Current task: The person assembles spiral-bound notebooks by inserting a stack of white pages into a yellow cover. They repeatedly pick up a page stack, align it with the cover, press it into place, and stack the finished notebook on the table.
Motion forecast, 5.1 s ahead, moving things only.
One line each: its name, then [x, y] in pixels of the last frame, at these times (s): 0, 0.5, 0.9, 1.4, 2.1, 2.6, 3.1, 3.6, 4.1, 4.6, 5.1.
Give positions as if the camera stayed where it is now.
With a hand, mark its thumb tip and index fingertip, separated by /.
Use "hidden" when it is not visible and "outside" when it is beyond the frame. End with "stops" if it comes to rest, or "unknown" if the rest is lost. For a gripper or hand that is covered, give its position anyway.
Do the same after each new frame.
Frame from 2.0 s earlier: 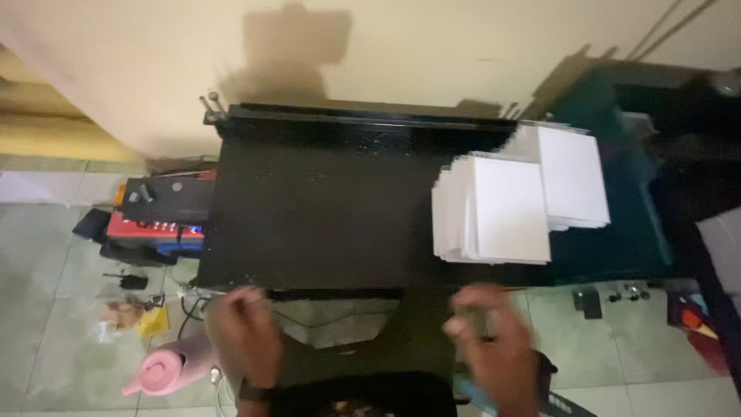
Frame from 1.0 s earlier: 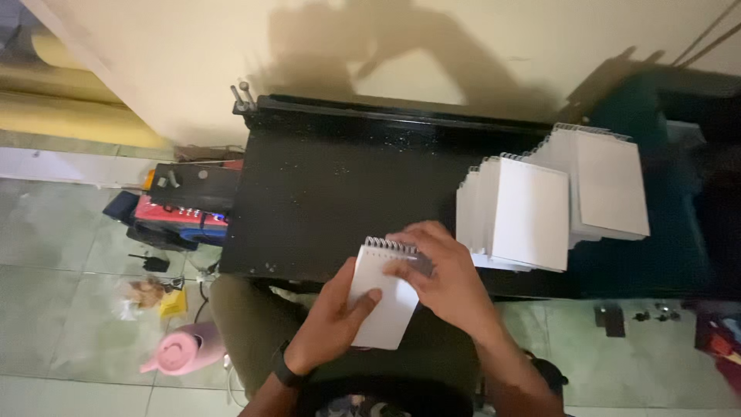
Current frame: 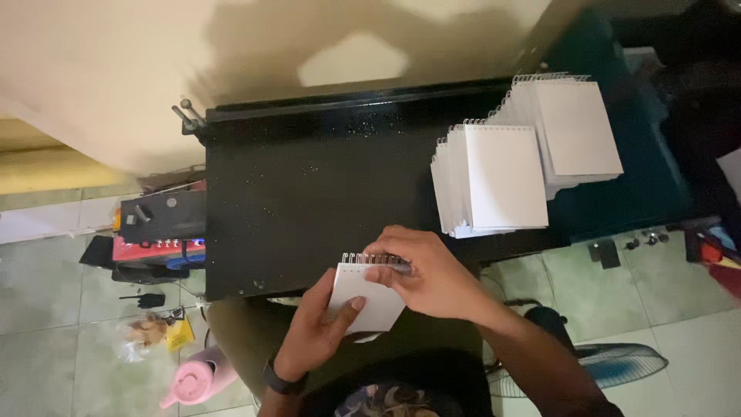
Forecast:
spiral notebook with white pages and yellow cover: [369, 297] [382, 303] [372, 306] [359, 288] [366, 232] [379, 222] [372, 179] [362, 145] stops
left hand: [361, 303]/[364, 287] [372, 309]/[372, 282] [365, 310]/[367, 293] [368, 306]/[331, 272] [358, 238]/[341, 209] [371, 189]/[371, 189] [361, 159]/[366, 145] [359, 183]/[357, 160] [357, 183]/[357, 165] stops
right hand: [365, 279]/[362, 266] [376, 295]/[374, 259] [377, 281]/[371, 268] [368, 275]/[370, 259] [384, 241]/[398, 216] [376, 266]/[392, 223] [370, 221]/[382, 187] [370, 182]/[373, 159] stops

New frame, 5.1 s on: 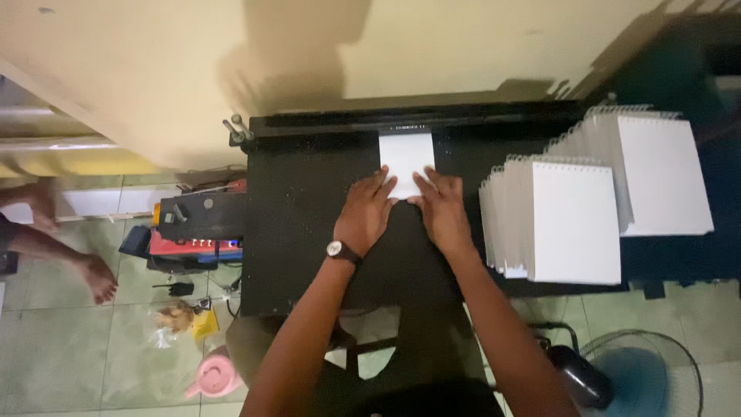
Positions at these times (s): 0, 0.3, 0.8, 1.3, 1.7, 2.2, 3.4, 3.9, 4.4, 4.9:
spiral notebook with white pages and yellow cover: [406, 163] [407, 162] [406, 163] [409, 193] [403, 242] [383, 284] [354, 309] [354, 323] [355, 338] [355, 346]
left hand: [396, 203]/[396, 184] [396, 201]/[395, 182] [396, 203]/[393, 183] [396, 210]/[382, 207] [441, 252]/[354, 220] [428, 317]/[356, 253] [334, 316]/[333, 289] [331, 334]/[325, 321] [333, 351]/[325, 335] [333, 357]/[326, 341]
right hand: [410, 203]/[415, 181] [411, 203]/[416, 181] [411, 203]/[416, 181] [414, 228]/[424, 214] [414, 284]/[430, 279] [400, 332]/[403, 304] [405, 298]/[391, 282] [410, 294]/[407, 292] [404, 307]/[406, 298] [413, 311]/[401, 303]

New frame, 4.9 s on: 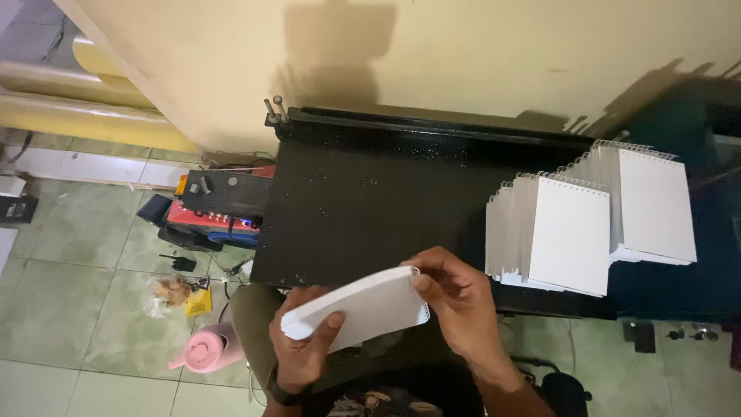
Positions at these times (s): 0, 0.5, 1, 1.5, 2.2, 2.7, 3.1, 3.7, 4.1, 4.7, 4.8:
spiral notebook with white pages and yellow cover: [361, 309] [364, 309] [366, 292] [373, 301] [369, 297] [383, 285] [368, 291] [375, 343] [368, 344] [369, 285] [344, 263]
left hand: [339, 319]/[333, 306] [344, 323]/[332, 314] [344, 295]/[331, 303] [354, 309]/[347, 309] [348, 300]/[334, 313] [416, 325]/[352, 250] [355, 306]/[380, 266] [349, 359]/[412, 334] [332, 357]/[406, 332] [343, 300]/[345, 285] [325, 285]/[326, 274]
right hand: [420, 281]/[409, 276] [419, 269]/[400, 275] [408, 269]/[406, 274] [405, 287]/[426, 290] [404, 297]/[426, 301] [409, 319]/[400, 284] [410, 334]/[389, 322] [453, 236]/[455, 245] [403, 294]/[390, 278] [394, 265]/[393, 245] [383, 267]/[381, 238]

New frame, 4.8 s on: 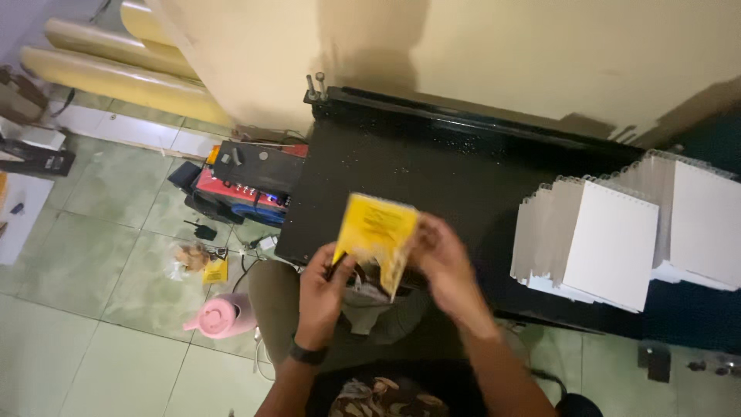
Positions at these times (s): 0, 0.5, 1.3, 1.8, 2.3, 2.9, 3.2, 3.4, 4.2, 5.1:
spiral notebook with white pages and yellow cover: [374, 244] [326, 202] stops
white spiral notebook: [611, 246] [611, 246] [573, 277] [432, 309] [418, 322] [423, 336] [427, 264] [428, 241] [429, 239] [449, 158]
left hand: [353, 263]/[354, 253] [316, 218]/[299, 203] [467, 284]/[481, 252] [413, 302]/[420, 290] [397, 324]/[406, 300] [407, 323]/[432, 300] [386, 260]/[407, 268] [409, 253]/[402, 243] [431, 204]/[428, 206] [429, 192]/[441, 172]
right hand: [412, 254]/[413, 225] [344, 232]/[356, 206] [571, 348]/[554, 299] [436, 294]/[447, 249] [432, 282]/[418, 286] [432, 306]/[402, 269] [452, 246]/[452, 239] [452, 224]/[460, 218] [422, 280]/[430, 252] [443, 193]/[452, 170]

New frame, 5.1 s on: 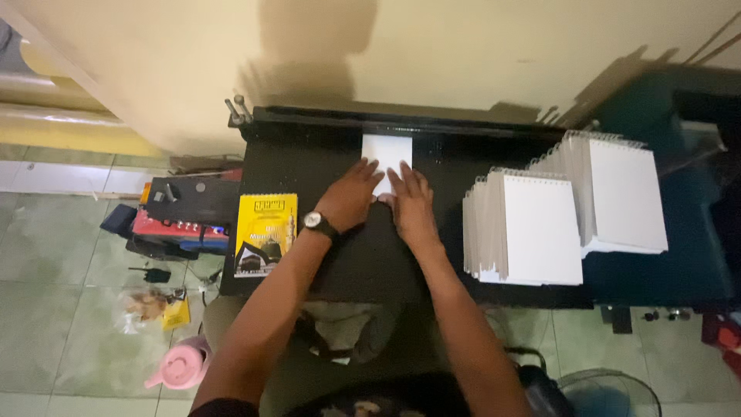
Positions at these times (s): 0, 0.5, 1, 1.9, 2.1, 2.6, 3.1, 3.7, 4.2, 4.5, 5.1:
white spiral notebook: [387, 164] [387, 164] [387, 166] [386, 167] [388, 174] [382, 244] [358, 265] [345, 281] [340, 292] [341, 295] [341, 303]
left hand: [372, 203]/[381, 181] [373, 202]/[379, 183] [376, 204]/[381, 184] [372, 204]/[378, 182] [373, 214]/[382, 191] [387, 256]/[342, 231] [388, 295]/[316, 231] [324, 290]/[316, 268] [323, 301]/[314, 299] [320, 304]/[311, 299] [327, 316]/[312, 316]
right hand: [387, 201]/[391, 176] [384, 203]/[389, 177] [383, 204]/[390, 178] [386, 201]/[395, 176] [389, 206]/[398, 191] [388, 280]/[412, 245] [394, 307]/[392, 257] [400, 270]/[391, 256] [393, 268]/[386, 272] [390, 270]/[383, 261] [393, 271]/[379, 269]

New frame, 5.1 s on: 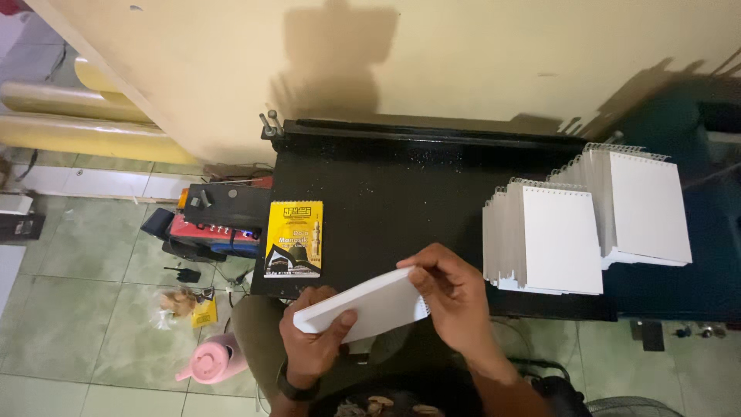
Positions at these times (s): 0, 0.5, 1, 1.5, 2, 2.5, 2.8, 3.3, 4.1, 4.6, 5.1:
white spiral notebook: [366, 305] [366, 306] [370, 312] [363, 315] [360, 309] [351, 316] [351, 315] [349, 317] [345, 314] [340, 305] [367, 292]
left hand: [352, 317]/[338, 317] [351, 311]/[334, 321] [358, 320]/[340, 332] [335, 320]/[341, 323] [354, 324]/[342, 320] [347, 333]/[328, 337] [348, 334]/[332, 332] [339, 334]/[323, 330] [335, 329]/[319, 332] [329, 321]/[313, 322] [398, 349]/[334, 260]
right hand: [416, 276]/[402, 273] [413, 269]/[400, 275] [408, 284]/[423, 294] [399, 282]/[417, 293] [399, 288]/[411, 293] [394, 303]/[411, 295] [393, 300]/[414, 303] [412, 298]/[389, 276] [391, 298]/[389, 290] [395, 314]/[390, 284] [382, 349]/[382, 275]

